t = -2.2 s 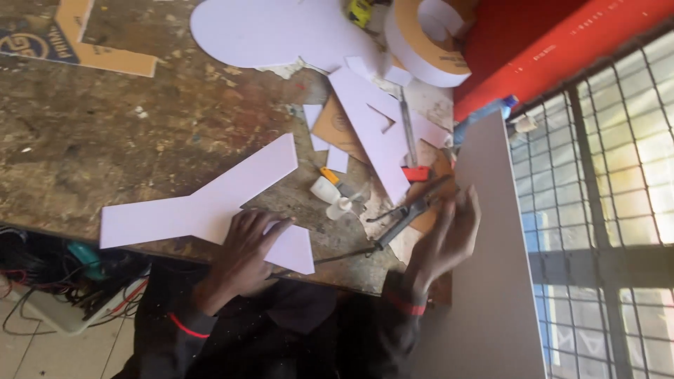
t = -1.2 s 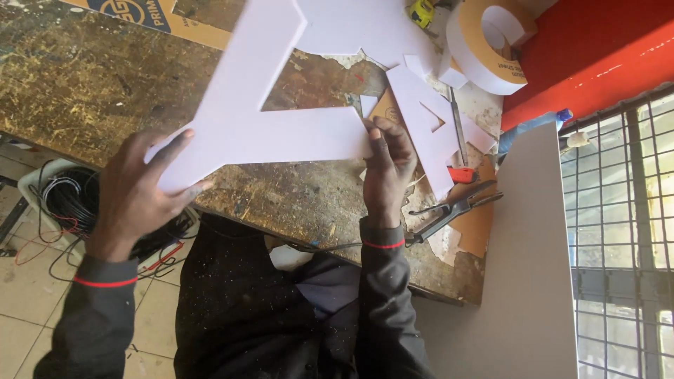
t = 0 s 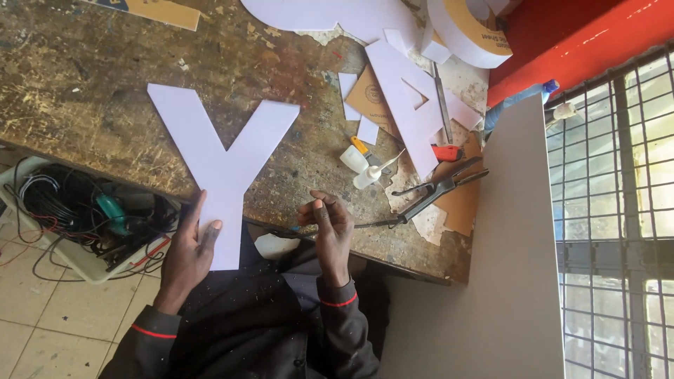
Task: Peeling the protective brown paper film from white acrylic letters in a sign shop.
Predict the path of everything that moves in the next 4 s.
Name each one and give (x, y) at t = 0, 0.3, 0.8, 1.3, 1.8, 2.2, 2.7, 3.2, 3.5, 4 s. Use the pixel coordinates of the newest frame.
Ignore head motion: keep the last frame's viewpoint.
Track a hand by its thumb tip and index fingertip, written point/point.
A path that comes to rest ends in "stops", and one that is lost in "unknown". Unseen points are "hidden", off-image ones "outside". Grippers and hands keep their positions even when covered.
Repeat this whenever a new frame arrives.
white acrylic letter Y: (224, 174) (220, 159) (232, 161) (245, 162) (265, 147) (269, 148) (311, 126) (302, 158) (290, 162) (308, 151)
left hand: (220, 223)/(203, 190) (223, 212)/(199, 178) (219, 211)/(211, 182) (230, 213)/(224, 186) (250, 200)/(245, 170) (256, 206)/(249, 176) (274, 199)/(282, 175) outside (294, 83)/(281, 94) (224, 46)/outside
right hand: (318, 201)/(312, 192) (318, 203)/(312, 195) (316, 200)/(308, 196) (307, 199)/(298, 195) (305, 195)/(292, 184) (289, 198)/(293, 174) (323, 173)/(310, 171) (327, 197)/(317, 202) (322, 199)/(313, 205) (321, 195)/(335, 170)

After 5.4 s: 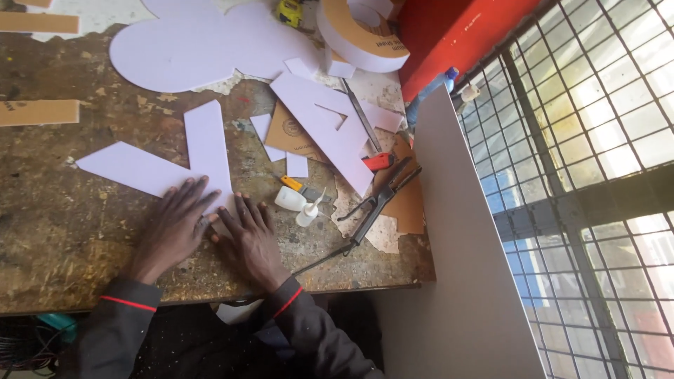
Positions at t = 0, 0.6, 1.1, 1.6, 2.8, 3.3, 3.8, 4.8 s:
white acrylic letter A: (332, 132) (332, 132) (332, 132) (335, 117) (341, 121) (351, 127) stops
long acrylic strip with printed backing: hidden hidden hidden hidden (14, 67) outside (34, 117) (120, 175)
long brown-backed acrylic strip: hidden hidden hidden hidden (27, 49) outside (137, 115) (137, 115)
brown-backed offcut with round stamp: (290, 133) (290, 133) (292, 136) (304, 117) (306, 132) stops
left hand: (212, 219)/(219, 190) (276, 162)/(274, 134) (285, 160)/(284, 127) (294, 127)/(292, 117) (176, 124)/(183, 102) (157, 112)/(173, 104) (193, 174)/(193, 183) (247, 239)/(252, 236)
right hand: (213, 237)/(220, 206) (317, 233)/(322, 235) (338, 199)/(336, 196) (340, 166)/(347, 140) (337, 140)/(344, 116) (171, 219)/(168, 212) (197, 201)/(192, 194) (248, 251)/(242, 251)

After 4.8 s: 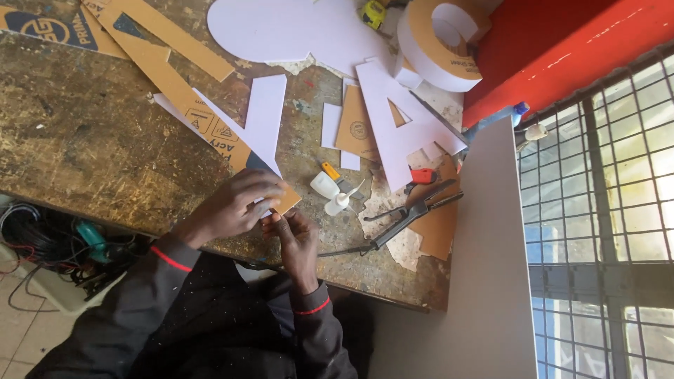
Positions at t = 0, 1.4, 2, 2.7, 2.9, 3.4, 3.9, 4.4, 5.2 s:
long acrylic strip with printed backing: (190, 111) (194, 120) (199, 120) (203, 121) (199, 123) (203, 120) (202, 122) (202, 127) (193, 119)
left hand: (278, 202)/(283, 201) (246, 227)/(261, 217) (240, 237)/(261, 222) (258, 225)/(268, 221) (251, 222)/(260, 225) (257, 216)/(260, 217) (255, 223)/(267, 222) (254, 221)/(255, 216) (255, 215)/(261, 208)
right hand: (275, 214)/(269, 214) (252, 230)/(268, 221) (249, 235)/(269, 218) (255, 226)/(266, 212) (254, 229)/(265, 223) (254, 222)/(259, 218) (259, 225)/(261, 221) (254, 226)/(255, 222) (260, 219)/(254, 229)

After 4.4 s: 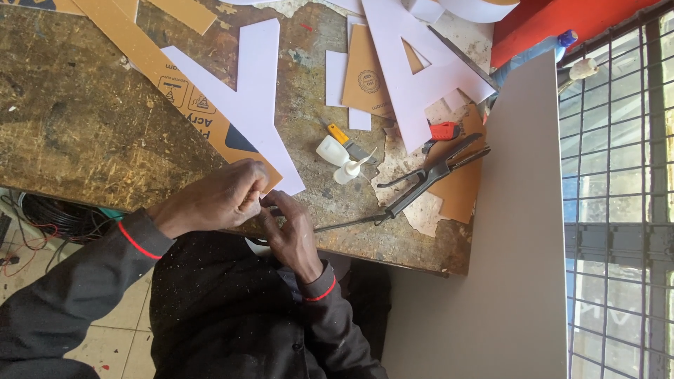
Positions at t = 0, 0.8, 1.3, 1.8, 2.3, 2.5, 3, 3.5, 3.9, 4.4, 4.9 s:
long acrylic strip with printed backing: (181, 97) (169, 88) (138, 67) outside outside outside outside (93, 10) outside (84, 20) (105, 37)
brown protective paper film: hidden hidden hidden hidden hidden hidden (249, 165) (282, 190) (280, 192) (278, 194) (268, 184)
left hand: (256, 198)/(256, 193) (255, 194)/(260, 186) (252, 184)/(244, 180) (226, 178)/(214, 180) (233, 168)/(229, 151) (236, 169)/(242, 153) (236, 163)/(244, 167) (279, 190)/(277, 189) (272, 193)/(272, 184) (277, 207)/(269, 186) (280, 202)/(260, 147)
right hand: (256, 207)/(256, 201) (261, 198)/(256, 209) (253, 193)/(254, 204) (235, 187)/(251, 151) (241, 173)/(255, 137) (247, 178)/(255, 146) (253, 189)/(269, 159) (288, 204)/(287, 161) (258, 199)/(253, 186) (277, 193)/(275, 189) (272, 187)/(254, 181)

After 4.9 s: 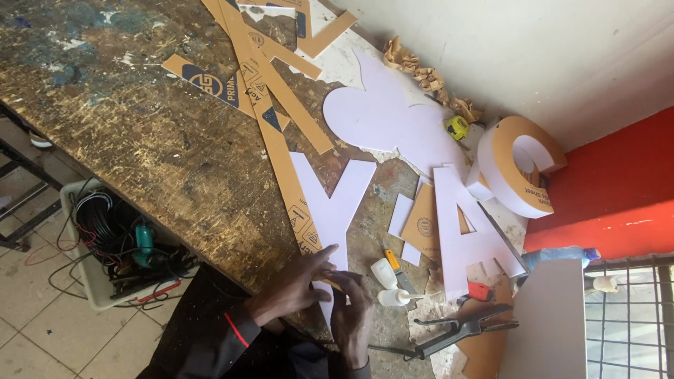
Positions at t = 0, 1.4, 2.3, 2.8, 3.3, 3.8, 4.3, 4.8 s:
long acrylic strip with printed backing: (276, 142) (277, 136) (279, 169) (283, 180) (284, 180) (294, 177) (310, 243) (317, 257)
brown protective paper film: (329, 280) (291, 201) (298, 234) (300, 230) (291, 226) (303, 218) (264, 173) (289, 199)
left hand: (331, 300)/(336, 248) (283, 201)/(281, 227) (308, 240)/(301, 234) (292, 230)/(303, 232) (304, 230)/(302, 225) (300, 203)/(301, 206) (246, 134)/(240, 141) (313, 252)/(316, 246)
right hand: (336, 285)/(326, 275) (319, 283)/(330, 272) (312, 286)/(326, 272) (327, 332)/(346, 283) (301, 232)/(310, 214) (319, 241)/(329, 220) (336, 290)/(340, 270) (337, 289)/(339, 271)

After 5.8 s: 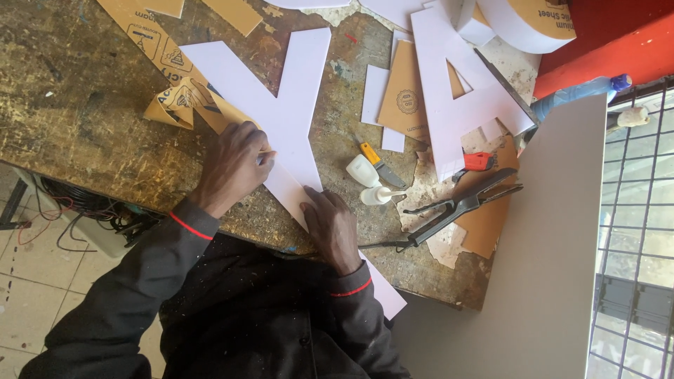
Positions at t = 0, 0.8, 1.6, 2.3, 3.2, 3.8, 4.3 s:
long acrylic strip with printed backing: (276, 179) (276, 178) (263, 167) (265, 165) (266, 166) stops
brown protective paper film: (195, 108) (198, 108) (213, 118) (217, 114) (210, 116) (210, 113) (216, 112)
left hand: (269, 156)/(261, 156) (266, 152)/(260, 154) (223, 172)/(237, 168) (253, 171)/(249, 177) (239, 162)/(238, 172) (236, 169)/(253, 170) (232, 160)/(242, 160)

